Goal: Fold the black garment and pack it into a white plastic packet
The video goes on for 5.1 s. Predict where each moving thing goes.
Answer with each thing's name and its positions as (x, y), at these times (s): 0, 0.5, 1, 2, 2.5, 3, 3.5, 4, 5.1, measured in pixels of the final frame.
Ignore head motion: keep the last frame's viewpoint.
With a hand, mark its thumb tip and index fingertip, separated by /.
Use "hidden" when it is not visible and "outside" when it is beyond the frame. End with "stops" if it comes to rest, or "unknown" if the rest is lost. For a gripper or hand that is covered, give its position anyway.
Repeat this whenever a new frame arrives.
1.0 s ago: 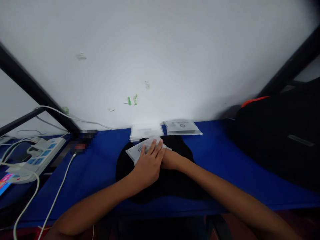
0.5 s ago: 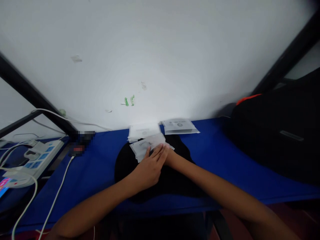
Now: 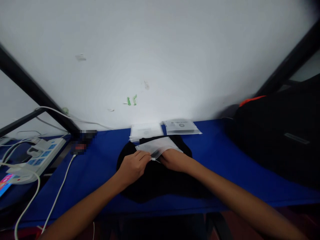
white plastic packet: (158, 147) (164, 149) (160, 153) (183, 122) stops
black garment: hidden (160, 181) (160, 181) (160, 181) (159, 168) (160, 152) (161, 151) (164, 165) (157, 169)
left hand: (147, 158)/(152, 159) (150, 157)/(154, 158) (150, 164)/(154, 164) (129, 190)/(132, 192) (129, 162)/(129, 162) (142, 146)/(142, 142) (140, 145)/(142, 143) (143, 165)/(145, 165) (128, 170)/(125, 164)
right hand: (160, 157)/(156, 157) (158, 159)/(152, 158) (170, 160)/(163, 147) (186, 181)/(178, 167) (194, 163)/(191, 163) (178, 141)/(177, 137) (181, 140)/(177, 134) (195, 154)/(187, 153) (181, 178)/(173, 162)

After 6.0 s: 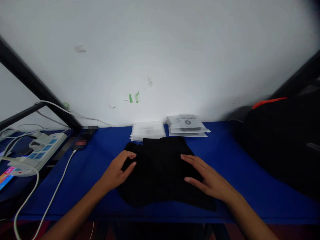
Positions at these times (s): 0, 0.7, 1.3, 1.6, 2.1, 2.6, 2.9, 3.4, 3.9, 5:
white plastic packet: (149, 130) (149, 130) (149, 130) (149, 130) (149, 130) (148, 130) (147, 131) (144, 134) (146, 132) (146, 145)
black garment: (160, 167) (159, 164) (161, 164) (157, 161) (156, 164) (160, 159) (160, 161) (161, 162) (160, 162) (159, 165)
left hand: (134, 162)/(135, 156) (129, 156)/(129, 153) (149, 163)/(155, 159) (146, 159)/(153, 153) (144, 144)/(146, 142) (139, 138)/(142, 138) (139, 140)/(143, 138) (136, 145)/(141, 145) (137, 140)/(141, 143) (145, 167)/(158, 152)
right hand: (187, 178)/(181, 158) (188, 174)/(184, 158) (183, 176)/(176, 161) (164, 173)/(159, 149) (167, 168)/(156, 165) (172, 161)/(164, 162) (174, 168)/(154, 156) (176, 167)/(153, 156) (166, 165)/(153, 158) (163, 158)/(153, 149)

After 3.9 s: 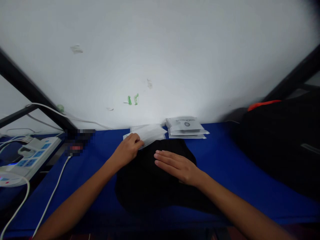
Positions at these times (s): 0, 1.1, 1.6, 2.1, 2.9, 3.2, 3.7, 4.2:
white plastic packet: (146, 135) (147, 148) (158, 158) (161, 155) (168, 151) (164, 146) (164, 160) (182, 122)
left hand: (137, 144)/(142, 147) (146, 171)/(159, 156) (156, 186)/(177, 163) (161, 184)/(175, 166) (155, 167)/(160, 170) (145, 155)/(150, 155) (158, 178)/(164, 178) (146, 203)/(150, 182)
right hand: (169, 169)/(155, 163) (164, 161)/(154, 152) unknown

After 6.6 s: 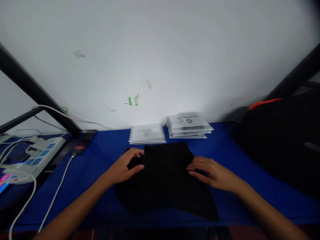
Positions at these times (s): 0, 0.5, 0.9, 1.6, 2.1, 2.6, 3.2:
black garment: (164, 167) (159, 169) (158, 170) (153, 165) (166, 167) (161, 167) (165, 165)
left hand: (141, 164)/(142, 152) (128, 165)/(131, 162) (131, 175)/(130, 162) (124, 154)/(117, 146) (154, 167)/(156, 156) (145, 165)/(136, 163) (155, 176)/(155, 162)
right hand: (191, 171)/(187, 171) (186, 167)/(182, 167) (185, 168)/(182, 168) (185, 176)/(178, 171) (184, 178)/(177, 172) (185, 174)/(179, 169) (188, 170)/(183, 164)

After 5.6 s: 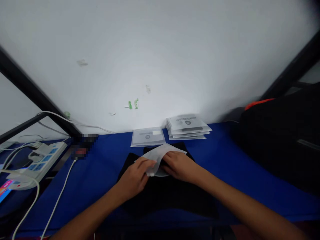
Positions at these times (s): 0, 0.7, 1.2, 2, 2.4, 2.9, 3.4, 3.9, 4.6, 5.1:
white plastic packet: (160, 156) (155, 156) (160, 163) (193, 120) stops
black garment: (167, 195) (167, 195) (167, 195) (167, 195) (164, 187) (163, 172) (162, 169) (156, 174) (155, 175) (152, 168)
left hand: (148, 170)/(158, 162) (137, 164)/(144, 165) (146, 177)/(152, 171) (129, 213)/(142, 195) (129, 202)/(132, 204) (139, 156)/(140, 153) (140, 151)/(143, 149) (130, 160)/(130, 154) (129, 181)/(130, 165) (120, 157)/(116, 152)
right hand: (162, 165)/(158, 159) (176, 149)/(174, 152) (171, 161)/(157, 157) (194, 136)/(188, 128) (200, 210)/(197, 209) (187, 145)/(183, 144) (189, 147)/(186, 147) (189, 171)/(186, 173) (187, 173)/(184, 174) (186, 181)/(176, 169)

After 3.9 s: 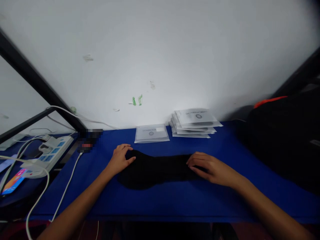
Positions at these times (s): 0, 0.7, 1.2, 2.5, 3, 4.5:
white plastic packet: (151, 133) (151, 133) (151, 133) (151, 133) (151, 133) (155, 147)
black garment: (159, 169) (158, 169) (155, 163) (170, 164) (180, 170) (162, 168)
left hand: (133, 156)/(132, 150) (132, 175)/(133, 161) (123, 153)/(119, 148) (158, 178)/(161, 171) (168, 168)/(173, 165) (151, 170)/(165, 151)
right hand: (192, 168)/(188, 169) (189, 169)/(186, 171) (188, 177)/(179, 166) (190, 172)/(183, 165) (183, 176)/(172, 158) (168, 169)/(158, 154)

